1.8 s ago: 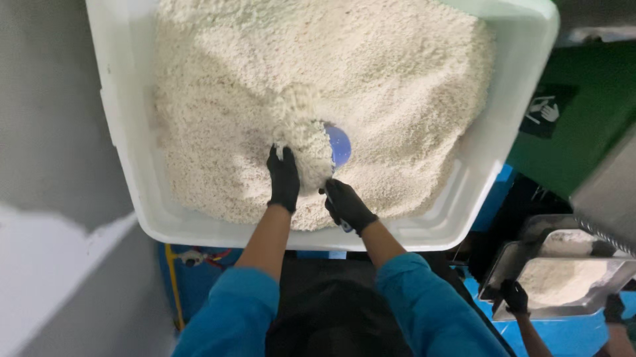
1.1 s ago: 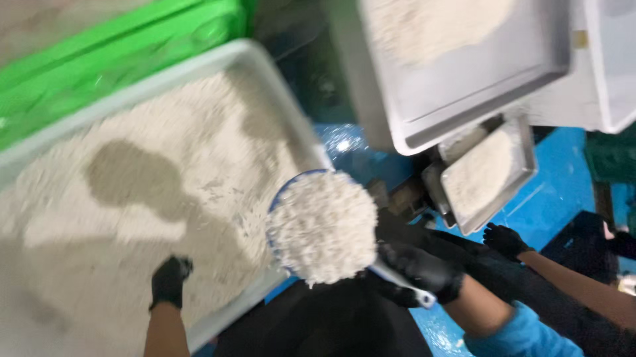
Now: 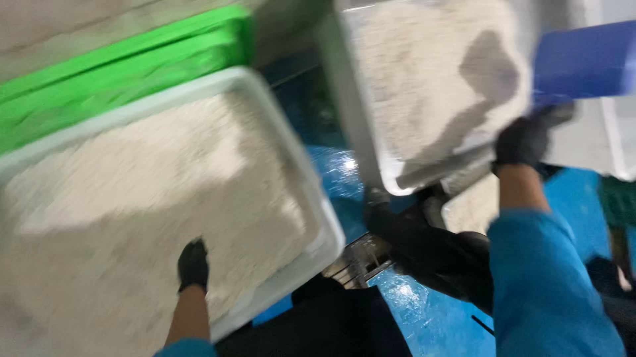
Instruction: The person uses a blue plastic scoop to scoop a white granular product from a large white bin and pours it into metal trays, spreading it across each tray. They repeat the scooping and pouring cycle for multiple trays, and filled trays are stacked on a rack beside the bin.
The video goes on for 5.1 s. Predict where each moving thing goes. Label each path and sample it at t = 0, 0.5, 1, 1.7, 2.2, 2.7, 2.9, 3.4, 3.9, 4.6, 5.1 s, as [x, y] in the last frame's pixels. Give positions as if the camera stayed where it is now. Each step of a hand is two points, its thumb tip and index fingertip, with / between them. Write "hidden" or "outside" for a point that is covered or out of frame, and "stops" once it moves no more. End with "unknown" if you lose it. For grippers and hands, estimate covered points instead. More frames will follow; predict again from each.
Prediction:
blue plastic scoop: [584, 63] [220, 165] [187, 236] [210, 209] [357, 165] [545, 79] [560, 55] [237, 142] [209, 233] [216, 265] [268, 280]
left hand: [201, 234]/[201, 233] [104, 248]/[65, 260] [118, 255]/[137, 241] [142, 254]/[147, 246] [191, 247]/[170, 235] [248, 228]/[224, 213] [242, 218]/[234, 209] [144, 267]/[130, 270] [133, 275]/[132, 272] [146, 281]/[147, 266] [190, 254]/[193, 241]
right hand: [501, 125]/[536, 110] [228, 211]/[232, 195] [189, 262]/[192, 266] [236, 261]/[233, 254] [391, 225]/[366, 223] [497, 150]/[525, 129] [458, 144]/[477, 132] [248, 186]/[251, 167] [198, 259]/[218, 249] [245, 282]/[244, 298] [332, 299]/[320, 303]

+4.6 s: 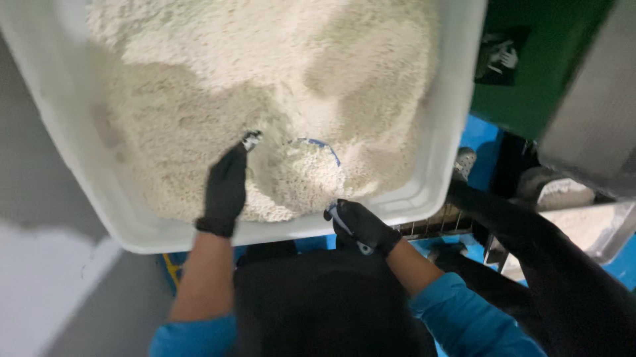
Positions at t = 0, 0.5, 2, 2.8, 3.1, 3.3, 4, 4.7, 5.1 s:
blue plastic scoop: [310, 174] [370, 215] [508, 101] [294, 161] [288, 170] [291, 174] [589, 188] outside outside
left hand: [244, 157]/[247, 142] [279, 149]/[283, 137] [250, 162]/[223, 160] [242, 150]/[235, 145] [243, 170]/[240, 158] [221, 155]/[225, 137] [289, 168]/[287, 165] [314, 166]/[314, 160] [254, 148]/[247, 142]
right hand: [335, 204]/[324, 218] [434, 266]/[407, 260] [481, 166]/[500, 146] [281, 184]/[282, 200] [301, 198]/[293, 207] [315, 207]/[304, 220] [589, 276]/[558, 250] outside [587, 165]/[618, 151]

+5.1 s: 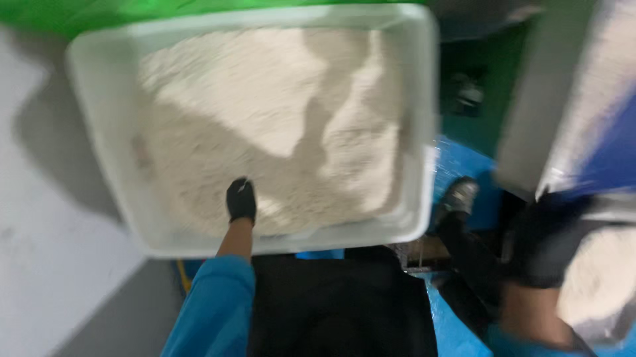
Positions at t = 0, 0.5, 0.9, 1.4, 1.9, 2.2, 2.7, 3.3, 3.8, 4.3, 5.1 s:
blue plastic scoop: [608, 154] [294, 144] [295, 164] [412, 180] outside outside [372, 49] [291, 126] [303, 172] [327, 196] [325, 206]
left hand: [251, 173]/[247, 169] [225, 130]/[219, 125] [223, 151]/[238, 153] [261, 173]/[258, 162] [321, 181]/[320, 173] [330, 178]/[334, 171] [192, 130]/[158, 128] [233, 120]/[229, 123] [247, 162]/[252, 144] [278, 157]/[277, 148] [299, 193]/[302, 186]
right hand: [525, 186]/[552, 173] [273, 165]/[285, 167] [295, 197]/[290, 198] [423, 243]/[417, 227] outside [584, 174]/[630, 166] [338, 99]/[360, 84] [271, 148]/[276, 157] [328, 198]/[310, 211] [359, 232]/[339, 238] [356, 249]/[346, 241]

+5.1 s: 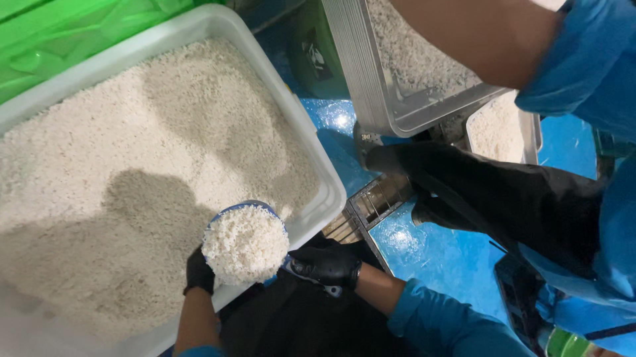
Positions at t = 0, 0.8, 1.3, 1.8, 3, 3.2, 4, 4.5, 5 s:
blue plastic scoop: [245, 242] [246, 246] [288, 226] outside [355, 60] [225, 172] [205, 218] [197, 253] [264, 248]
left hand: [220, 240]/[220, 230] [200, 244]/[194, 237] [222, 255]/[218, 239] [246, 226]/[248, 219] [192, 248]/[182, 246] [163, 260]/[145, 263] [118, 244]/[112, 251] [142, 264]/[149, 249] [157, 241]/[141, 229]
right hand: [295, 265]/[287, 259] [292, 275]/[279, 259] [359, 253]/[326, 243] [432, 91]/[432, 71] [357, 141]/[363, 136] [276, 198]/[269, 180] [189, 242]/[208, 240] [227, 266]/[228, 284] [351, 276]/[333, 263]

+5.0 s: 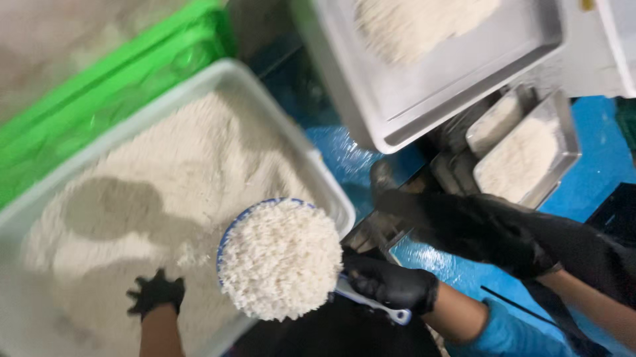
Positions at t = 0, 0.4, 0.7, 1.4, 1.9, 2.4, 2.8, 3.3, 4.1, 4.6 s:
blue plastic scoop: [279, 258] [437, 77] [519, 11] [253, 183] [203, 228] [234, 240] [318, 177] outside [221, 110] [162, 200]
left hand: [190, 265]/[176, 255] [235, 241]/[240, 236] [268, 226]/[272, 221] [165, 272]/[133, 286] [151, 256]/[166, 246] [169, 263]/[181, 255] [208, 249]/[204, 244] [259, 235]/[255, 232] [124, 264]/[89, 276] [101, 218]/[97, 220]
right hand: [358, 277]/[343, 268] [440, 150]/[444, 139] [489, 82]/[505, 65] [273, 207]/[277, 193] [203, 258]/[209, 255] [273, 271]/[270, 267] [361, 227]/[346, 218] [492, 70]/[515, 43] [223, 157]/[233, 140] [153, 226]/[170, 229]

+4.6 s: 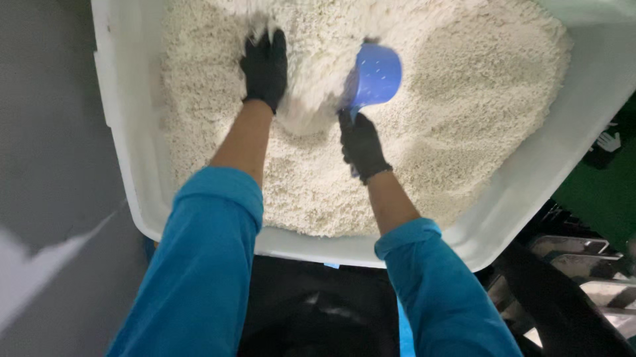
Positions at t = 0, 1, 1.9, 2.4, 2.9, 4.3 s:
blue plastic scoop: [375, 75] [415, 233] outside outside [493, 154] [407, 236]
left hand: [292, 9]/outside [347, 183]/[347, 168] [370, 164]/[368, 157] [352, 187]/[342, 178] [256, 161]/[213, 149] [306, 142]/[314, 147]
right hand: [334, 91]/[336, 110] [445, 294]/[416, 275] outside outside [487, 209]/[510, 202] [465, 307]/[433, 283]

